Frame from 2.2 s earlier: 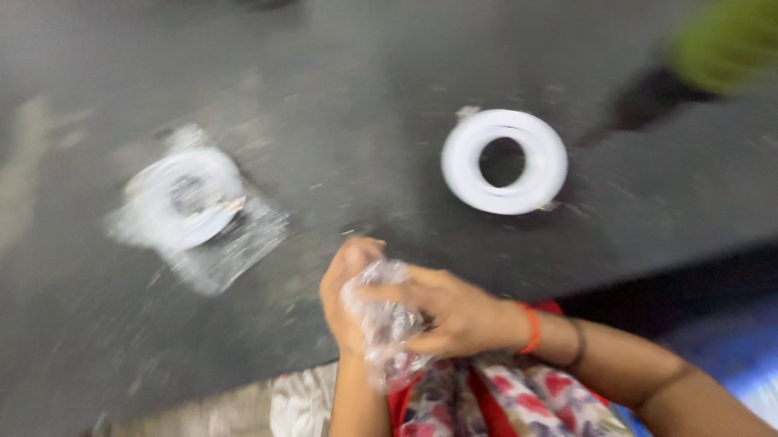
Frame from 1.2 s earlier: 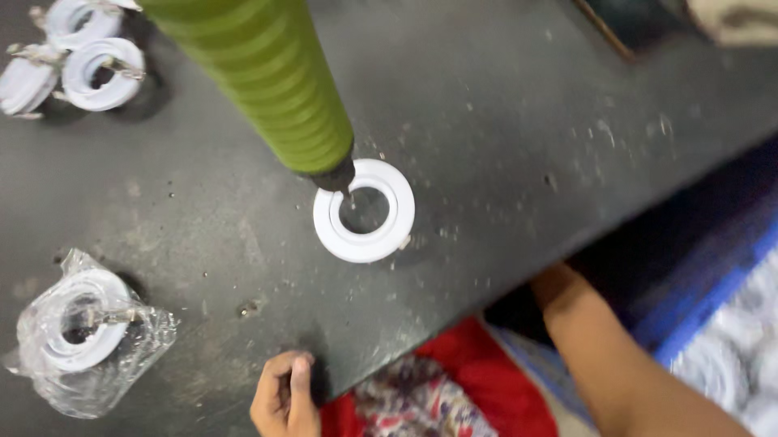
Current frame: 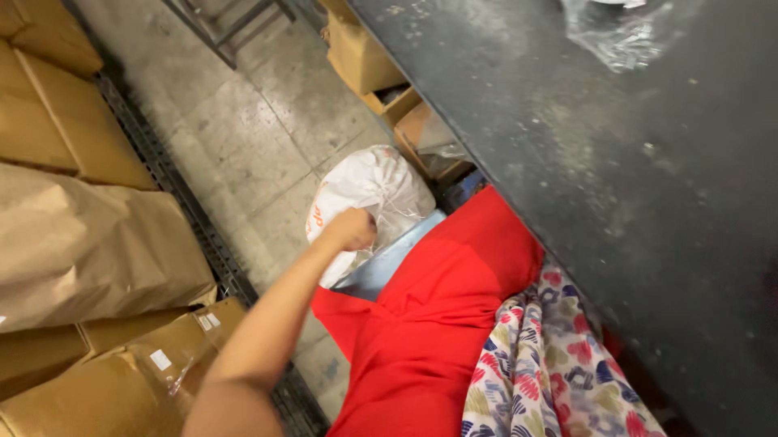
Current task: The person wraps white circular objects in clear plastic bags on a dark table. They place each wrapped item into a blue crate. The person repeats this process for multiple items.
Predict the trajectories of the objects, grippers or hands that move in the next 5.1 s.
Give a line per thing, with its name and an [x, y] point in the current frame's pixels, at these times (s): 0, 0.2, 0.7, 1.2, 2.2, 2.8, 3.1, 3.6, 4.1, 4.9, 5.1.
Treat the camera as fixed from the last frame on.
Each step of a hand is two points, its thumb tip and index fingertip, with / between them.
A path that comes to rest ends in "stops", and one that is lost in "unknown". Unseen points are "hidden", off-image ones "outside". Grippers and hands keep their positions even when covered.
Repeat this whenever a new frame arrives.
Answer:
clear plastic bag: hidden hidden hidden hidden [706, 219] [763, 135] outside [771, 183] [682, 151] [756, 130] [769, 134]
left hand: [375, 226]/[371, 226] [382, 229]/[376, 232] [384, 259]/[377, 254] [360, 258]/[361, 252] [535, 175]/[538, 171] [580, 181]/[584, 159] [594, 138]/[610, 121] [626, 274]/[682, 262] [665, 158]/[698, 95] [679, 236]/[693, 210] [705, 237]/[691, 228]
right hand: [584, 331]/[587, 315] [580, 351]/[581, 335] [570, 414]/[572, 398] [565, 400]/[566, 379] outside [636, 223]/[642, 202] [744, 217]/[773, 223] [625, 156]/[680, 126] [594, 169]/[647, 128] outside outside

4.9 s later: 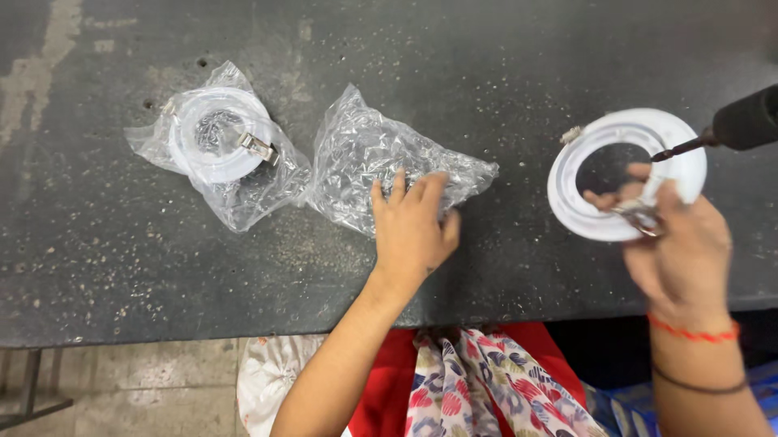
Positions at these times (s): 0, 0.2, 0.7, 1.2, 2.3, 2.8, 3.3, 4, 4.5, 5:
white ring light fixture: [625, 174] [584, 218] [517, 236] [482, 201] [432, 181] [408, 176] [401, 190] [412, 223] [463, 271] [458, 275]
clear plastic bag: [389, 164] [397, 159] [407, 146] [407, 146] [452, 184] [416, 181] [416, 208] [425, 241] [474, 252] [459, 283]
left hand: [454, 205]/[443, 182] [464, 192]/[455, 188] [479, 200]/[487, 178] [484, 211]/[491, 178] [480, 278]/[426, 230] [390, 246]/[384, 243] [381, 296]/[399, 266] [450, 267]/[476, 230] [482, 285]/[457, 228] [443, 298]/[471, 248]
right hand: [655, 188]/[625, 175] [661, 215]/[606, 206] [559, 232]/[519, 225] [518, 213]/[485, 198] [456, 231]/[471, 182] [419, 224]/[413, 186] [458, 327]/[460, 276] [462, 255]/[458, 248] [513, 237]/[507, 215] [475, 285]/[485, 259]

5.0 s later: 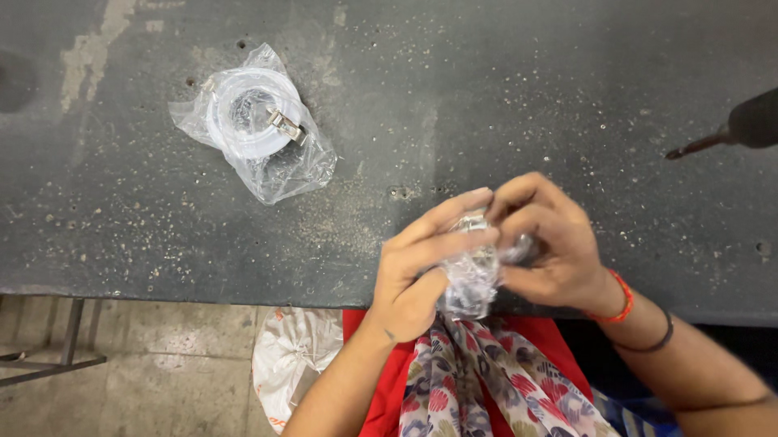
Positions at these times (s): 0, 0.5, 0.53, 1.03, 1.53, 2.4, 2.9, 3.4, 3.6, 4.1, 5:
white ring light fixture: [472, 257] [467, 260] [467, 261] [463, 253] [473, 248] hidden hidden outside stops
white ring fixture in clear bag: [254, 115] [254, 115] [254, 115] [254, 115] [254, 115] [254, 115] [272, 120] [436, 140] [436, 144] [396, 154] [394, 161]
clear plastic bag: [472, 265] [469, 265] [469, 267] [466, 251] [475, 246] hidden hidden [777, 20] stops
left hand: [454, 278]/[486, 233] [449, 252]/[455, 238] [448, 250]/[453, 238] [475, 278]/[485, 256] [455, 248]/[451, 239] [274, 204]/[233, 198] [302, 186]/[275, 143] [414, 222]/[408, 189] [407, 239]/[402, 200] [390, 258]/[387, 254] [430, 216]/[457, 191]
right hand: [489, 271]/[501, 246] [499, 270]/[493, 279] [500, 273]/[494, 279] [490, 233]/[489, 225] [488, 292]/[494, 270] unknown

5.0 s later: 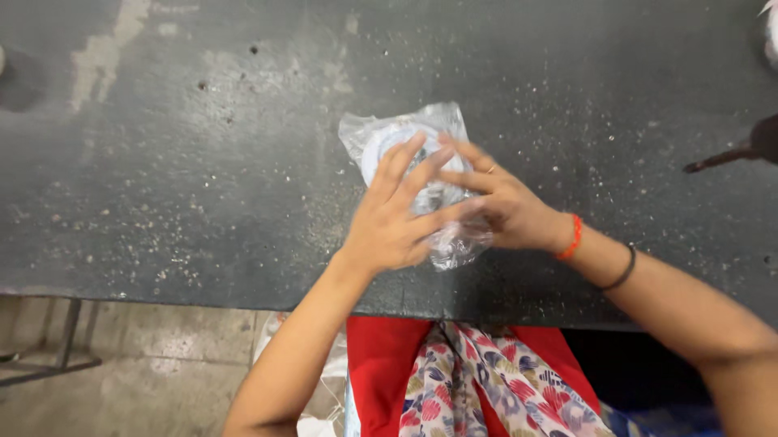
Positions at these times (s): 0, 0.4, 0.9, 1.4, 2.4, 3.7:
white ring fixture in clear bag: [410, 164] [475, 194] [484, 273] [470, 248] [475, 234] [709, 54]
left hand: [444, 218]/[472, 194] [497, 233]/[485, 177] [470, 273]/[473, 228] [456, 248]/[466, 211] [458, 240]/[467, 220] [342, 245]/[340, 236]
right hand: [459, 228]/[446, 210] [510, 190]/[498, 186] [546, 265]/[528, 256] [515, 257]/[526, 239] [470, 231]/[475, 209] [630, 159]/[675, 134]

